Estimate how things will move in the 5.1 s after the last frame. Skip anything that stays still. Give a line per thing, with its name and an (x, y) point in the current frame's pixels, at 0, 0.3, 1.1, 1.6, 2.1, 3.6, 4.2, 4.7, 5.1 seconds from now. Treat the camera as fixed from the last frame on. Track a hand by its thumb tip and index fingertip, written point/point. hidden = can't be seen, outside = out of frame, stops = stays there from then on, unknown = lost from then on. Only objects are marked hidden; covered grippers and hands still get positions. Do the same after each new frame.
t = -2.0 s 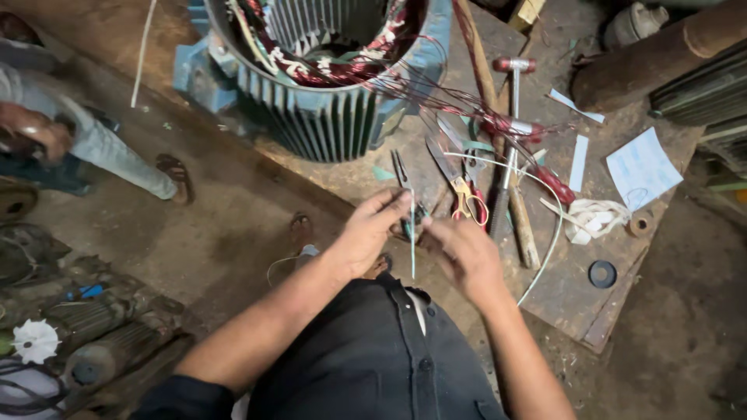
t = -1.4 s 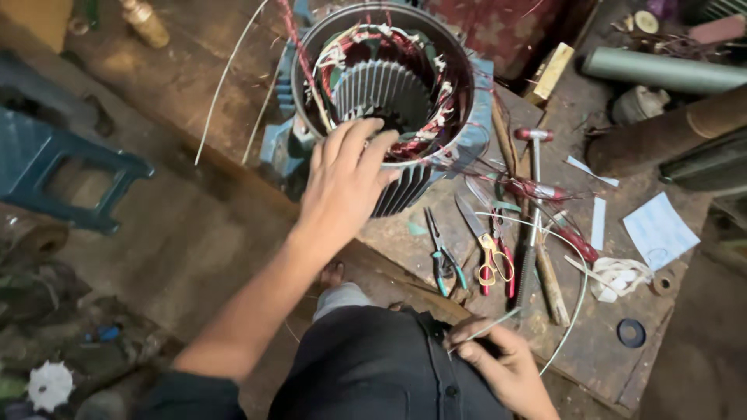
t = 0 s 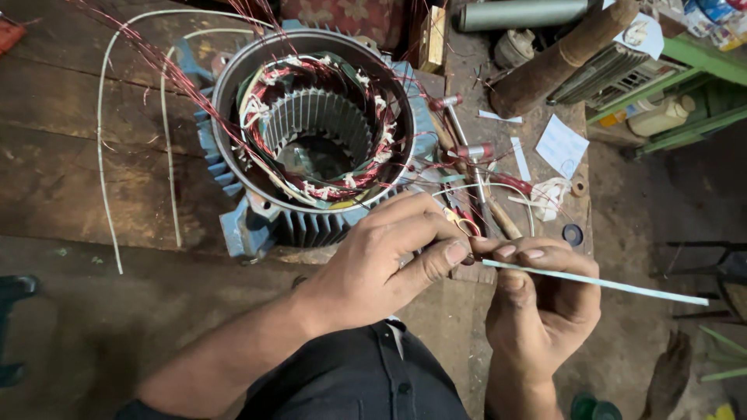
short pale green insulation sleeve: (595, 281) (606, 288) (606, 290) (577, 311) (569, 286) (550, 266) (555, 276) (517, 287) (457, 318)
copper winding lead wire: (474, 259) (483, 262) (489, 266) (480, 260) (461, 246) (468, 244) (467, 244) (405, 244) (366, 244)
left hand: (463, 254)/(462, 245) (474, 259)/(473, 249) (481, 267)/(475, 251) (476, 264)/(469, 245) (444, 246)/(436, 233) (434, 257)/(460, 234) (442, 254)/(459, 234) (441, 266)/(462, 252) (424, 314)/(439, 296)
right hand: (515, 272)/(529, 264) (524, 277)/(538, 271) (527, 283)/(539, 274) (494, 270)/(515, 270) (502, 261)/(507, 250) (523, 266)/(517, 259) (519, 268)/(515, 262) (463, 359)/(487, 340) (465, 333)/(476, 318)

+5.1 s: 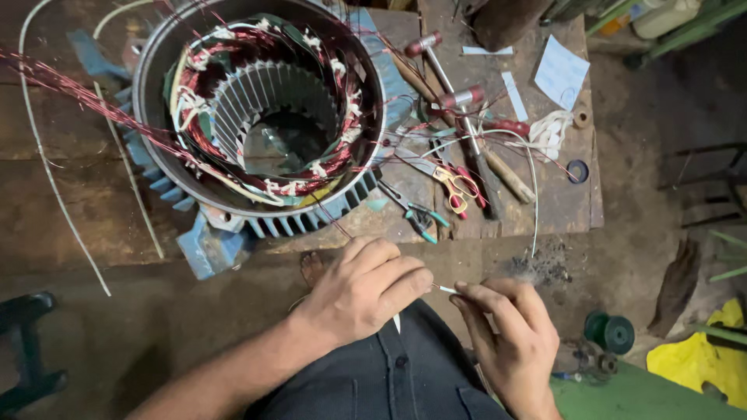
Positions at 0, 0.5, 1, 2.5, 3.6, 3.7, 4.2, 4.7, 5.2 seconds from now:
short pale green insulation sleeve: (448, 291) (433, 299) (439, 306) (438, 296) (447, 294) (454, 299) (451, 295) (443, 295) (546, 245)
copper winding lead wire: (341, 230) (338, 234) (336, 233) (348, 226) (355, 220) (358, 219) (366, 225) (367, 224) (453, 221)
left hand: (412, 293)/(426, 274) (407, 299)/(422, 280) (404, 302)/(416, 285) (408, 298)/(421, 279) (421, 296)/(431, 274) (420, 296)/(438, 280) (427, 295)/(446, 283) (425, 291)/(438, 280) (501, 323)/(504, 309)
right hand: (459, 300)/(468, 287) (443, 309)/(447, 298) (446, 312)/(450, 299) (447, 304)/(453, 293) (460, 298)/(470, 288) (459, 304)/(468, 291) (461, 303)/(466, 287) (457, 305)/(462, 290) (549, 253)/(550, 247)

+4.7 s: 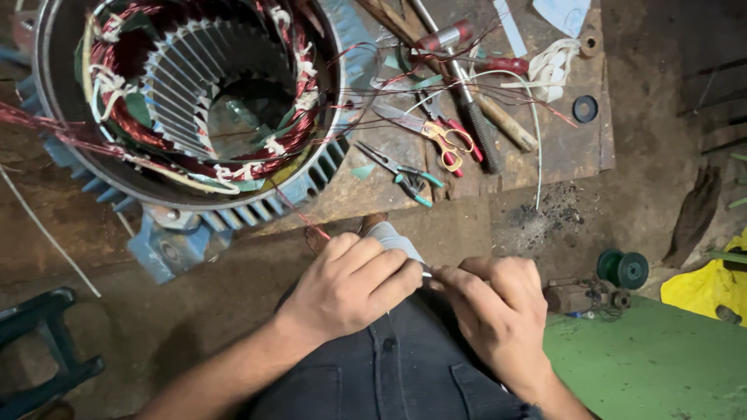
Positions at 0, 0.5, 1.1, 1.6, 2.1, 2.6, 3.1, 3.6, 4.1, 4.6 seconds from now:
short pale green insulation sleeve: (427, 274) (540, 200) (469, 150) (437, 103) (420, 120) (427, 135) (357, 87) stops
gold-handled scissors: (433, 132) (433, 132) (433, 132) (439, 156) (484, 185) (469, 167) (471, 156) (444, 153) (428, 113) (423, 113)
long thin pale green sleeve: (532, 100) (532, 100) (532, 100) (536, 99) (532, 102) (536, 95) (545, 95) (518, 89) (498, 129) (498, 129)
copper winding lead wire: (310, 224) (401, 221) (551, 143) (551, 143) (551, 143) (551, 143) hidden hidden hidden hidden
left hand: (402, 278)/(414, 265) (485, 312)/(486, 299) (516, 145)/(512, 134) (505, 101)/(493, 83) (491, 113)/(487, 124) (482, 140)/(478, 147) (502, 112)/(486, 112) (451, 113)/(446, 116) (476, 158)/(464, 157) (514, 222)/(502, 195)
right hand: (442, 286)/(444, 272) (549, 209)/(551, 202) (512, 140)/(508, 129) (497, 165)/(507, 150) (529, 200)/(527, 210) (518, 176)/(523, 190) (518, 173)/(529, 185) (491, 178)/(515, 174) (489, 122)/(480, 93) (494, 214)/(486, 210)

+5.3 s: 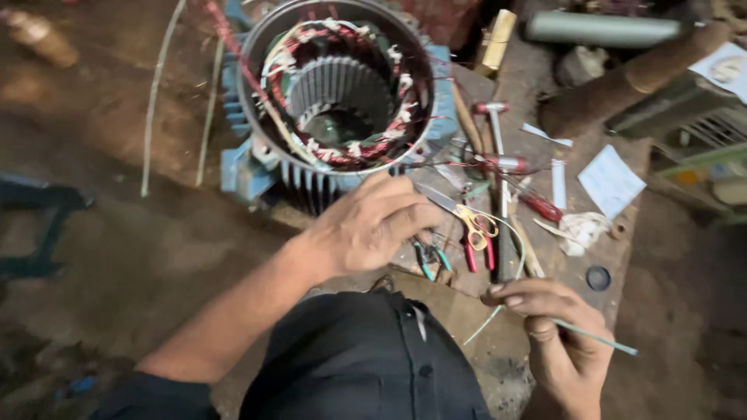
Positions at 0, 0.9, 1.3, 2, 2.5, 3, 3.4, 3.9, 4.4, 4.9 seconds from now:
short pale green insulation sleeve: (574, 329) (501, 315) (502, 308) (501, 297) (483, 258) (469, 218) (446, 201) (412, 177) (300, 203) (318, 174)
copper winding lead wire: hidden (416, 249) (418, 243) (428, 234) (402, 207) (393, 184) (384, 182) (476, 183) (311, 260) (327, 222)
left hand: (419, 232)/(439, 217) (401, 257)/(418, 241) (404, 247)/(421, 235) (413, 246)/(424, 217) (379, 203)/(386, 190) (365, 183)/(376, 170) (358, 178)/(370, 174) (362, 173)/(380, 157) (316, 230)/(311, 212) (309, 170)/(319, 160)
right hand: (532, 315)/(515, 306) (459, 284)/(479, 291) (460, 283)/(481, 289) (452, 259)/(470, 269) (450, 243)/(457, 233) (444, 218)/(444, 204) (422, 198)/(422, 197) (395, 176)/(394, 183) (288, 257)/(299, 247) (320, 259)/(324, 241)

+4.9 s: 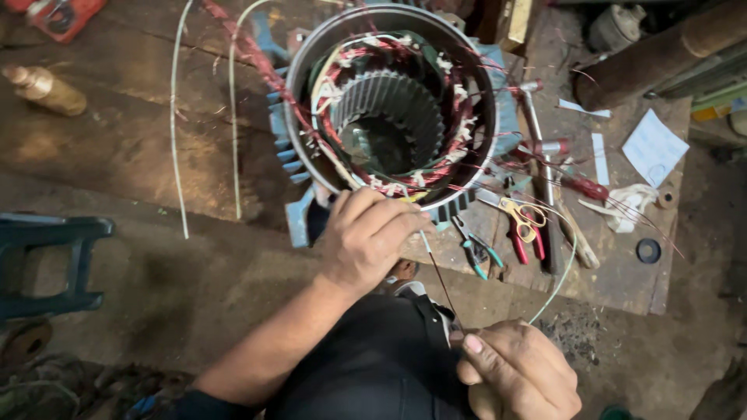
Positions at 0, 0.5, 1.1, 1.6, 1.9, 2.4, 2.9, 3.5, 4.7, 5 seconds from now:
short pale green insulation sleeve: (421, 233) (390, 193) (399, 203) stops
long thin pale green sleeve: (574, 239) (574, 239) (592, 252) (584, 208) (579, 184) stops
long thick cream sleeve: hidden hidden hidden hidden hidden hidden hidden hidden (579, 247) (623, 259)
copper winding lead wire: (444, 286) (438, 261) (432, 231) stops
left hand: (410, 229)/(423, 220) (417, 181)/(399, 187) (421, 251)/(413, 246) (458, 292)/(458, 284) (431, 298)/(424, 292) (480, 264)/(470, 262) (493, 248)/(484, 242) (675, 337)/(685, 331) unknown
right hand: (462, 340)/(475, 330) (504, 312)/(515, 289) (573, 272)/(598, 274) (676, 184)/(684, 189) (652, 175)/(658, 159) (721, 347)/(726, 348) (576, 335)/(575, 333) (627, 373)/(626, 371) (586, 226)/(586, 228) (623, 245)/(623, 243)

